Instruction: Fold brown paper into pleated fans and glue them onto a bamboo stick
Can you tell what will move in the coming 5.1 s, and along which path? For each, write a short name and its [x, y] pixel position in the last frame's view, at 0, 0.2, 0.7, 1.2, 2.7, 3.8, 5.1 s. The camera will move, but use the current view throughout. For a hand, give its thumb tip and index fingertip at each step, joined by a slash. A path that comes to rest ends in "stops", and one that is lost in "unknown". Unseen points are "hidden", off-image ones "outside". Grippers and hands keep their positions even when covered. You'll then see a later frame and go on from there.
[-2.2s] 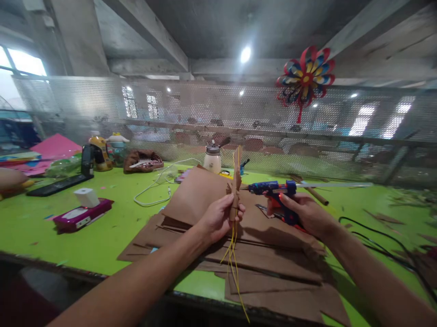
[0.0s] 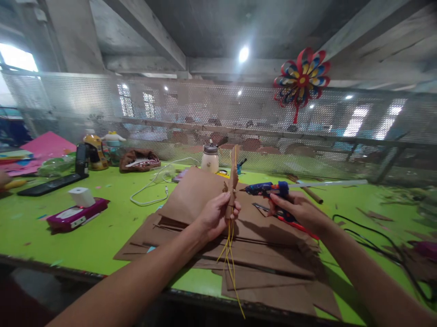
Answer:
pleated brown paper fan with yellow strings: [232, 185] [234, 185] [242, 185] [258, 195] [238, 187] [237, 184] [217, 176]
blue hot glue gun: [272, 193] [282, 188] [280, 202] [278, 207] stops
left hand: [231, 195]/[236, 197] [232, 196]/[237, 198] [238, 199]/[239, 205] [250, 210]/[249, 216] [239, 198]/[242, 205] [239, 197]/[242, 205] [223, 187]/[219, 191]
right hand: [273, 197]/[275, 210] [278, 194]/[281, 201] [285, 202]/[283, 197] [267, 194]/[266, 195] [252, 209]/[244, 203] [249, 213]/[241, 201] [258, 202]/[255, 201]

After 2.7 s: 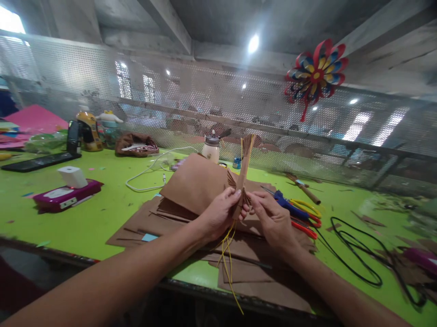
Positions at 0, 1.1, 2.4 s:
pleated brown paper fan with yellow strings: [242, 180] [241, 178] [219, 167]
left hand: [242, 191]/[244, 199] [242, 191]/[244, 199] [225, 179]/[220, 183]
right hand: [255, 204]/[246, 198] [252, 208]/[243, 195] [260, 197]/[255, 196]

